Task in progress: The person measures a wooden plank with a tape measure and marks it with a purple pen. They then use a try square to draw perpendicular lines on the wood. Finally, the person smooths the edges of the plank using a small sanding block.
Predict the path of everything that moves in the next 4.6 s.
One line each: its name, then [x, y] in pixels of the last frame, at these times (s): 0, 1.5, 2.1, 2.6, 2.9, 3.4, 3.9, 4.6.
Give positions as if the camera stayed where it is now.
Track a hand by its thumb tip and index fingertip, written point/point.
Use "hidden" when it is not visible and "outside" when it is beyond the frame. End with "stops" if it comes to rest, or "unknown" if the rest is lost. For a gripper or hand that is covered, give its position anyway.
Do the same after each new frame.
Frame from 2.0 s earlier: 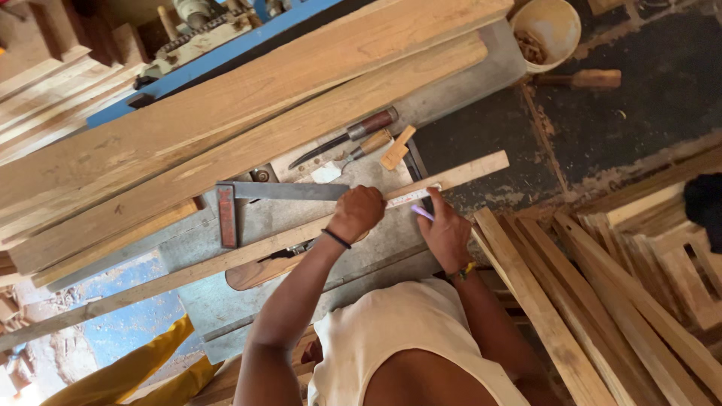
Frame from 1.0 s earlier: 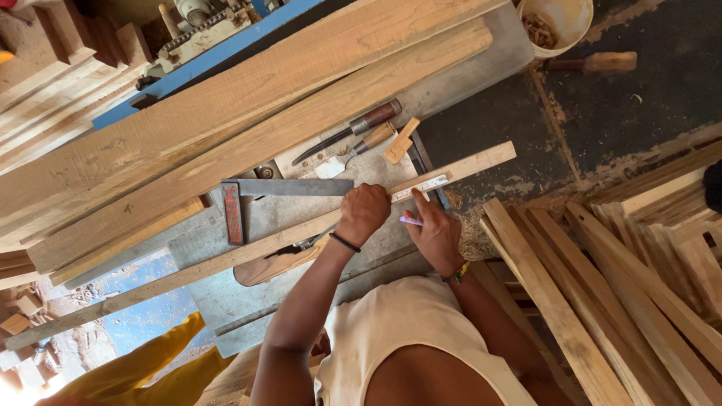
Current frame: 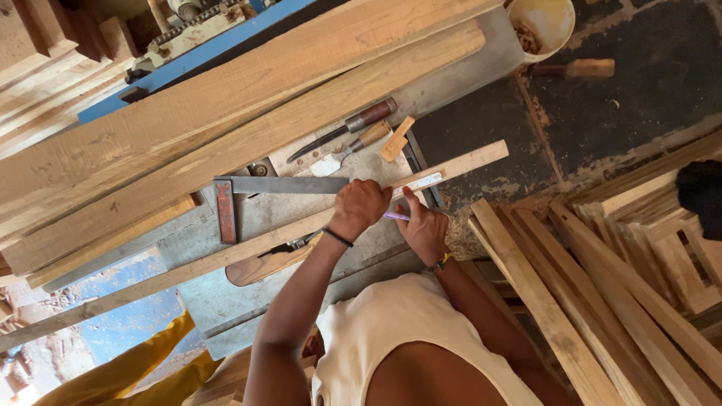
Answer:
white tape measure: [406, 189] [336, 214] [337, 215] [309, 228] [287, 232] [290, 231] stops
left hand: [391, 187]/[372, 199] [264, 239]/[258, 240] [266, 228]/[268, 221] [215, 274]/[208, 264] [157, 279]/[155, 275] [162, 285]/[163, 281] [166, 285]/[165, 284] [167, 281]/[168, 286]

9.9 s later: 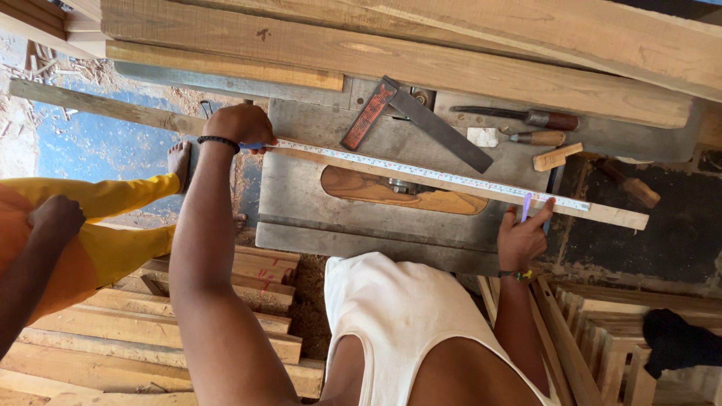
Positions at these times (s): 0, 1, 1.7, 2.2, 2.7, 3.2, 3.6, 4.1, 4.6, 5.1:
long narrow wooden plank: [332, 159] [332, 159] [355, 161] [343, 162] [359, 164] [363, 162] [371, 164] [354, 163] [340, 160] [347, 163]
white tape measure: [413, 170] [414, 169] [393, 146] [293, 132] [275, 131] [409, 66] [409, 52] stops
purple pen: [526, 206] [527, 205] [653, 254] [614, 245] [580, 216] [599, 227] outside [618, 155] [607, 134] [614, 141]
left hand: [274, 141]/[262, 150] [274, 141]/[262, 149] [271, 145]/[263, 148] [265, 150]/[256, 153] [303, 145]/[290, 141] [431, 84]/[415, 45] [406, 83]/[389, 34] [437, 173]/[426, 161] [444, 193]/[435, 179] [434, 191]/[424, 176]
right hand: [513, 209]/[558, 198] [513, 206]/[557, 197] [653, 232]/[625, 216] [609, 223]/[590, 214] [572, 199]/[564, 195] [602, 201]/[596, 189] outside/[717, 236] [623, 168]/[624, 167] [626, 140]/[645, 131] [556, 161]/[575, 160]

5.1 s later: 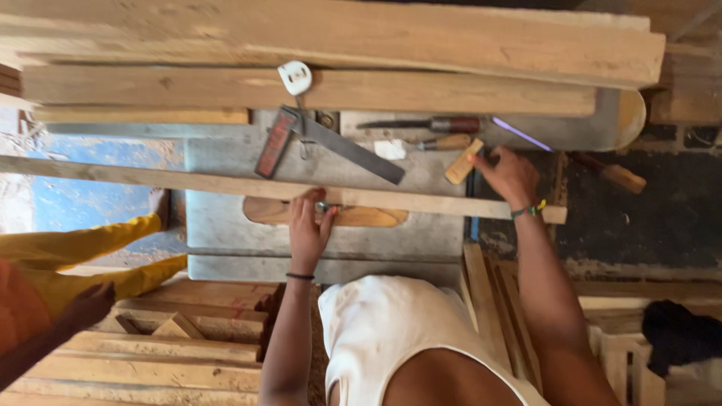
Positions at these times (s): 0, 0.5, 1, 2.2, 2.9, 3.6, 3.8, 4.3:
long narrow wooden plank: [265, 188] [269, 195] [241, 190] [282, 188] [296, 189] [356, 198] [345, 198] [335, 187]
small wooden block tool: [464, 161] [465, 168] [473, 166] [622, 182] [517, 194] [537, 207] [531, 214] [547, 204]
left hand: [334, 207]/[322, 194] [261, 195]/[232, 151] [292, 202]/[292, 177] [370, 212]/[353, 192] [429, 215]/[405, 204] [502, 232]/[482, 233] [501, 233]/[484, 233] [492, 228]/[495, 205]
right hand: [468, 163]/[494, 160] [468, 159]/[502, 158] [465, 169]/[482, 168] [630, 178]/[615, 159] [515, 177]/[516, 183] [546, 217]/[522, 206] [540, 226]/[519, 212] [545, 212]/[532, 185]

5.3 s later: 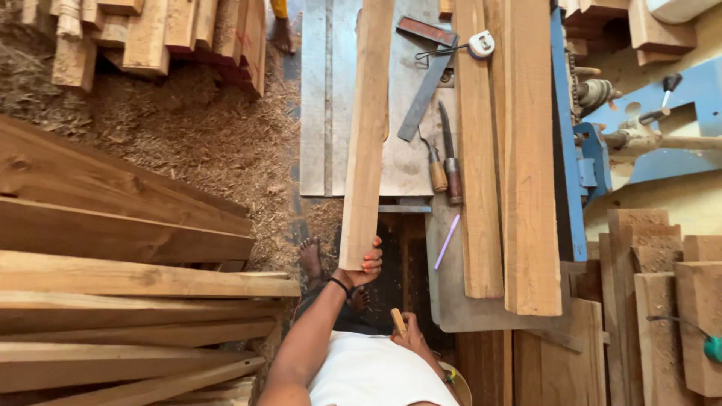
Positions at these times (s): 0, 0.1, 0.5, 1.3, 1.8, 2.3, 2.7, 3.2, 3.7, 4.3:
long narrow wooden plank: [371, 96] [370, 97] [371, 103] [385, 140] [383, 134] [385, 135] [383, 147] [385, 145] [383, 137] [366, 146]
small wooden block tool: [399, 323] [401, 318] [406, 305] [397, 244] [369, 245] [372, 244] [371, 244] [371, 245] [372, 246] [434, 280]
left hand: [365, 239]/[374, 244] [371, 239]/[378, 242] [371, 237]/[380, 243] [362, 225]/[382, 231] [361, 222]/[383, 230] [362, 222]/[384, 236] [362, 222]/[384, 239] [362, 224]/[385, 239] [362, 222]/[387, 234] [369, 237]/[378, 245]
right hand: [386, 329]/[396, 305] [393, 331]/[401, 311] [405, 311]/[406, 298] [402, 254]/[402, 235] [376, 252]/[373, 237] [374, 252]/[377, 236] [371, 251]/[377, 237] [371, 254]/[377, 239] [371, 253]/[378, 240] [432, 281]/[442, 280]

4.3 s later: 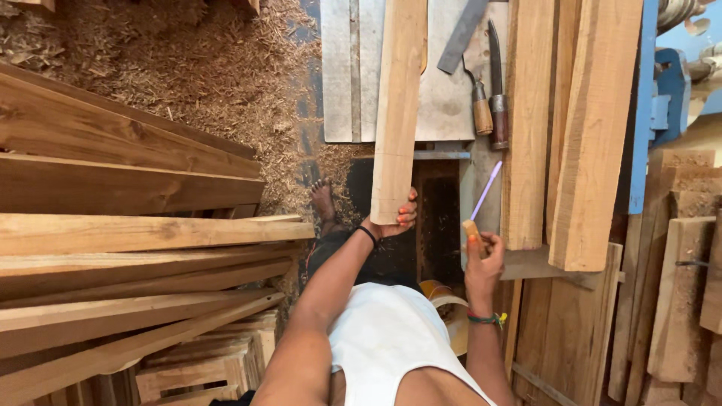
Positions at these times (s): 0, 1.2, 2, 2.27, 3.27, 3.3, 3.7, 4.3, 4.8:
long narrow wooden plank: [399, 85] outside outside outside outside outside outside outside outside
purple pen: [486, 191] [486, 191] [486, 191] [486, 191] [486, 191] [486, 191] [487, 192] [507, 255] [461, 271]
small wooden block tool: [474, 237] hidden [498, 257] stops
try square with red handle: [472, 1] [472, 1] [472, 1] [472, 1] [472, 1] [472, 1] [472, 1] outside outside
left hand: [400, 190]/[411, 198] [406, 87]/[405, 72] [418, 117]/[436, 87] [410, 114]/[429, 88] [392, 104]/[420, 90] [393, 104]/[422, 90] [418, 88]/[433, 74] outside outside
right hand: [472, 238]/[481, 235] [527, 238]/[514, 237] [402, 209]/[422, 209] [417, 198]/[443, 202] [423, 188]/[460, 219] [426, 187]/[463, 218] [474, 200]/[493, 214] [484, 253]/[482, 259] [453, 251]/[449, 255]

